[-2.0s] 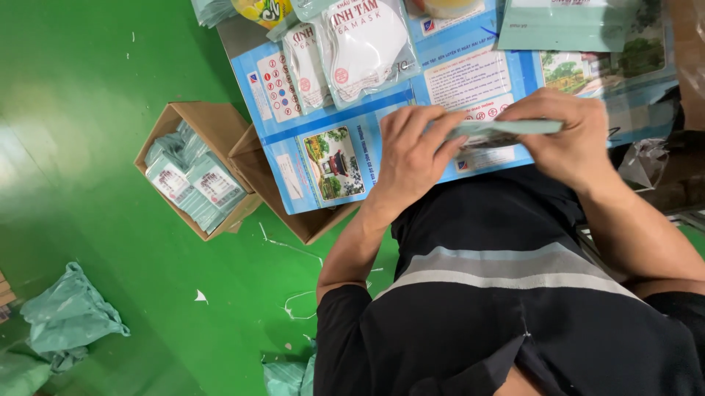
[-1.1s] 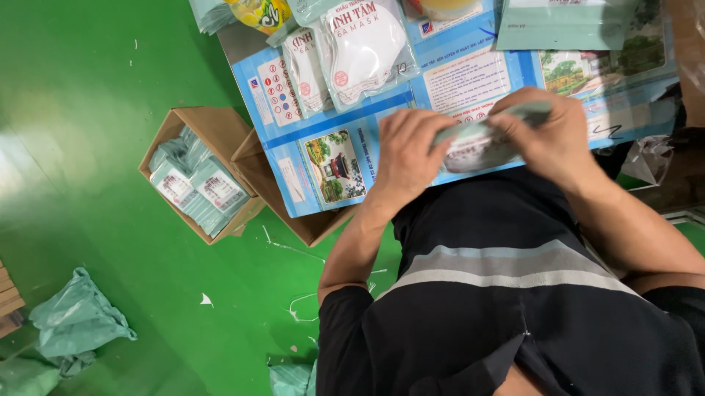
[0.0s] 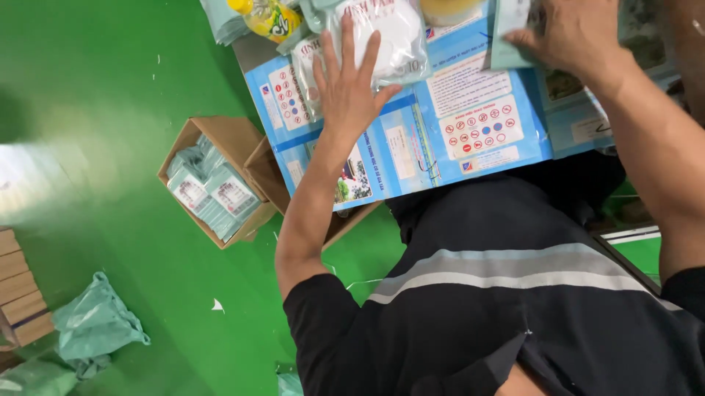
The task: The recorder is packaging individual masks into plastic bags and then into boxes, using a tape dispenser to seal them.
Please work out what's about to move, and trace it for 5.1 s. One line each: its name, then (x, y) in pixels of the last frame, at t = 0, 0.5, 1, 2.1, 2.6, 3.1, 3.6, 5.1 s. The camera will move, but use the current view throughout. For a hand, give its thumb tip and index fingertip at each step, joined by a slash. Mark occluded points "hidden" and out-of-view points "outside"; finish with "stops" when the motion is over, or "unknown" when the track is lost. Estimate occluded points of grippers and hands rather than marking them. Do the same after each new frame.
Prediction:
filled green mask pouch: (372, 38) (369, 18) stops
left hand: (395, 92)/(372, 36) (396, 69)/(396, 5) (384, 155)/(453, 38) (401, 88)/(470, 75) (372, 350)/(392, 335) outside (611, 364)/(675, 382) (577, 298)/(626, 288)
right hand: (513, 38)/(541, 5) (512, 48)/outside (480, 134)/(496, 91) (493, 139)/(490, 107) (577, 108)/(572, 106) (611, 143)/(604, 144) (614, 155)/(623, 146) (620, 154)/(629, 124)

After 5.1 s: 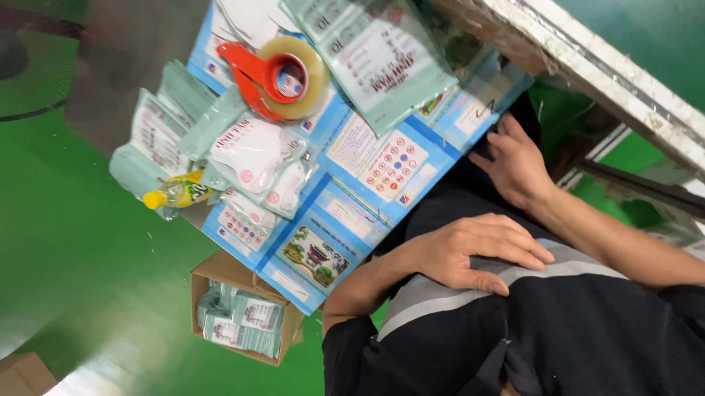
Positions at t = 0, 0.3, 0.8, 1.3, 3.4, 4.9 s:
stack of white masks: hidden hidden hidden hidden outside (369, 184)
left hand: (505, 297)/(537, 266) (505, 296)/(537, 265) (512, 299)/(545, 269) (518, 303)/(553, 272) (482, 14)/outside (388, 204)/(329, 186)
right hand: (492, 136)/(487, 105) (513, 135)/(518, 114) (508, 115)/(495, 117) (563, 108)/(563, 111) (570, 63)/outside (393, 208)/(358, 156)

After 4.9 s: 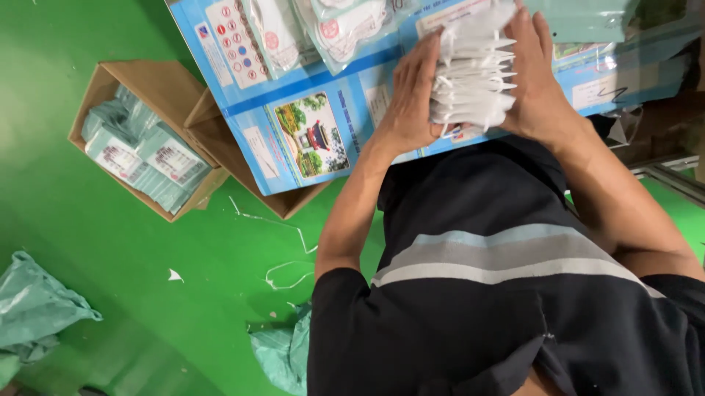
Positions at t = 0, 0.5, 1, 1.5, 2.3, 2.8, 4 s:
stack of white masks: (474, 72) (476, 61) (469, 96) (467, 113) (527, 77) (536, 94) hidden
green printed plastic pouch: (578, 18) (578, 18) (578, 18) (559, 10) outside (589, 13) (524, 115)
left hand: (461, 111)/(429, 40) (454, 103)/(428, 42) (455, 107)/(439, 60) (453, 89)/(421, 10) (508, 64)/(501, 64) (515, 82)/(505, 61) (507, 111)/(519, 95)
right hand: (467, 118)/(516, 19) (466, 97)/(494, 41) (460, 108)/(479, 58) (590, 38)/(589, 17) (611, 12)/(616, 0) (589, 74)/(607, 12) (554, 127)/(579, 101)

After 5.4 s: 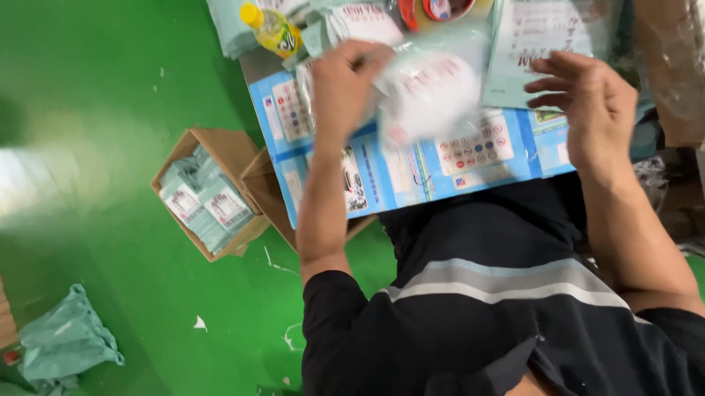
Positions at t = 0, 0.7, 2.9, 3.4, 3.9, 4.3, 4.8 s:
stack of white masks: (430, 93) (418, 77) (365, 93) stops
green printed plastic pouch: (432, 86) (422, 70) (367, 93) stops
stack of white masks: hidden hidden outside (543, 116) (446, 138) stops
left hand: (385, 57)/(382, 48) (407, 77)/(407, 14) outside (526, 156)/(532, 75) (427, 163)/(417, 129) (434, 162)/(415, 124) (433, 163)/(416, 132)
right hand: (583, 73)/(551, 69) (604, 121)/(589, 109) unknown

